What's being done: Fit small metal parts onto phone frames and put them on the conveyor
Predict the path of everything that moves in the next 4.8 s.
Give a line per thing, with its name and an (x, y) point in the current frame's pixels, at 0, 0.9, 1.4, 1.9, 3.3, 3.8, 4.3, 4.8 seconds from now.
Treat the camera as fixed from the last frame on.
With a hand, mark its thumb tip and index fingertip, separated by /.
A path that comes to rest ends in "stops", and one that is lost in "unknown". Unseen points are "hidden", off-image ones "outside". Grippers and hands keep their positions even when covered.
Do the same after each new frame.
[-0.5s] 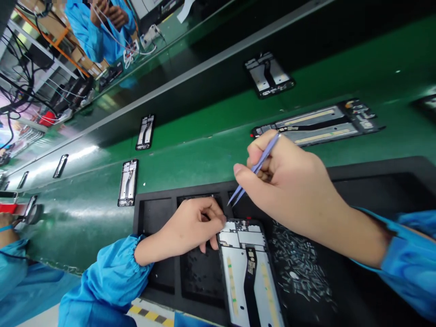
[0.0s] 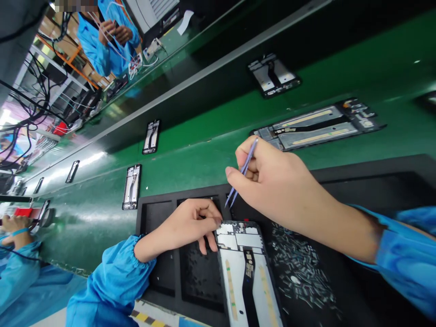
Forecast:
purple tweezers: (243, 172) (249, 160) (269, 142) (291, 123) hidden hidden (259, 128) (263, 194)
phone frame with black flex cable: (248, 275) (248, 296) (241, 269) (204, 145) (226, 95) stops
phone frame with black flex cable: (151, 136) (151, 136) (151, 136) (151, 136) hidden hidden hidden (223, 283)
left hand: (225, 227)/(219, 225) outside/(205, 272) (258, 266)/(213, 223) (219, 152)/(191, 130) unknown
right hand: (231, 172)/(242, 167) (240, 155)/(254, 148) unknown

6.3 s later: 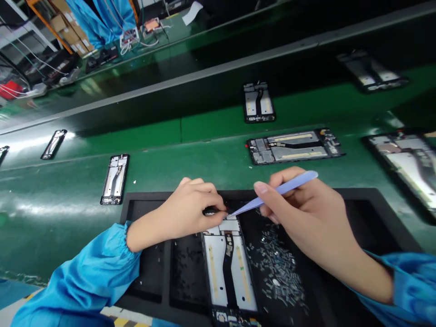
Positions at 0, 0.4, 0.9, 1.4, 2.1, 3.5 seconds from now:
purple tweezers: (274, 193) (287, 204) (269, 201) (303, 178) (304, 187) (221, 188)
phone frame with black flex cable: (228, 270) (233, 276) (231, 276) (232, 272) (226, 251) (207, 248)
left hand: (223, 214)/(222, 215) (225, 213)/(225, 216) (218, 211)/(227, 216) (229, 214)/(223, 216) (248, 309)/(268, 299) (245, 286)/(256, 262)
right hand: (250, 183)/(271, 193) (256, 197)/(273, 204) (245, 194)/(260, 202) (278, 170)/(286, 174) (274, 182)/(286, 205) (208, 197)/(204, 207)

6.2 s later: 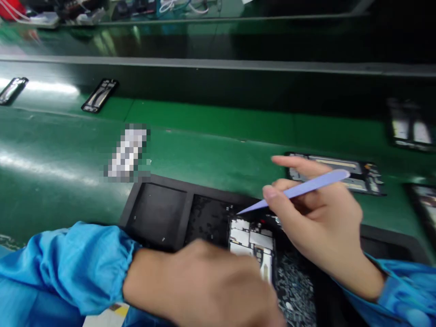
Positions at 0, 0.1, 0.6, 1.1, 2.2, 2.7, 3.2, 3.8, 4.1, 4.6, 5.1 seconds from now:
purple tweezers: (293, 193) (324, 201) (309, 207) (348, 200) (307, 169) outside (394, 148) (375, 155) (338, 232) (324, 227) (435, 256)
phone frame with black flex cable: (251, 268) (251, 268) (262, 279) (268, 282) (258, 287) (253, 106) (298, 104) stops
phone frame with black flex cable: (100, 95) (100, 95) (100, 95) (100, 95) (100, 95) (100, 95) (150, 160) (213, 243) (230, 273) (233, 284) (231, 288)
right hand: (263, 190)/(262, 179) (279, 189)/(291, 168) (284, 195)/(293, 194) (301, 188)/(329, 203) (302, 155)/(307, 156) outside/(403, 140) (412, 115)/(356, 136) (401, 135)/(331, 166) (330, 223)/(300, 229) (311, 215)/(290, 221) (386, 238)/(355, 249)

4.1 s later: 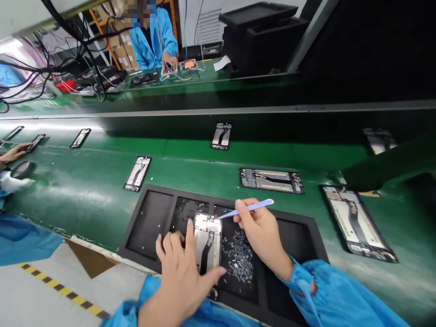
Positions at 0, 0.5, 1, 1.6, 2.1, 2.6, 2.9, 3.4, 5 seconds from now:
purple tweezers: (246, 209) (241, 208) (278, 214) (269, 224) (267, 243) (216, 191) (215, 195) hidden (206, 201)
phone frame with black flex cable: (206, 253) (207, 255) (207, 254) (208, 249) (210, 250) (210, 242) (211, 241) (210, 241) hidden
left hand: (215, 258)/(191, 219) (216, 227)/(215, 217) (222, 221)/(212, 218) (221, 220)/(216, 219) (226, 289)/(228, 258) (224, 280)/(230, 252) (220, 269)/(230, 252) (218, 268)/(230, 252) unknown
right hand: (236, 202)/(236, 212) (229, 199)/(232, 209) (259, 208)/(258, 219) (251, 219)/(256, 233) (253, 238)/(245, 237) (202, 187)/(215, 206) (204, 189)/(213, 207) unknown

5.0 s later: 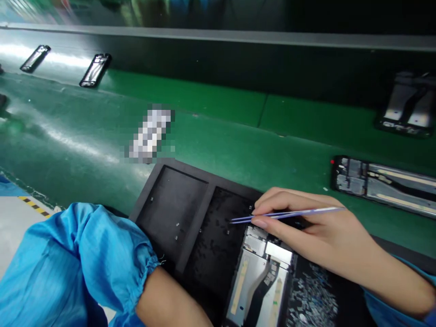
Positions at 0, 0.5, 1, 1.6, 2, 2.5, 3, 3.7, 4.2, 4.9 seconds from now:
purple tweezers: (286, 214) (284, 219) (399, 200) (339, 222) (334, 217) (398, 201) (331, 188) (398, 200) hidden outside
phone frame with black flex cable: hidden hidden (273, 280) (265, 289) (269, 292) (269, 290) (259, 298) outside (325, 87) (365, 69)
phone frame with black flex cable: (95, 70) (95, 70) (95, 70) (95, 70) (95, 70) (95, 70) (95, 70) (95, 70) (95, 70) outside
right hand: (251, 216)/(254, 222) (251, 222)/(254, 228) (317, 200)/(309, 217) (300, 222)/(295, 226) (291, 203)/(294, 224) (350, 182)/(343, 215) (296, 177)/(311, 202) (394, 167)/(358, 193) unknown

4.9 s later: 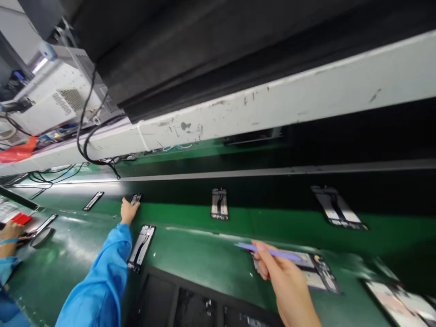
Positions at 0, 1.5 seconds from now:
purple tweezers: (269, 253) outside
phone frame with black flex cable: (135, 201) outside
left hand: (140, 195)/(134, 193) outside
right hand: (257, 239)/(253, 245) outside

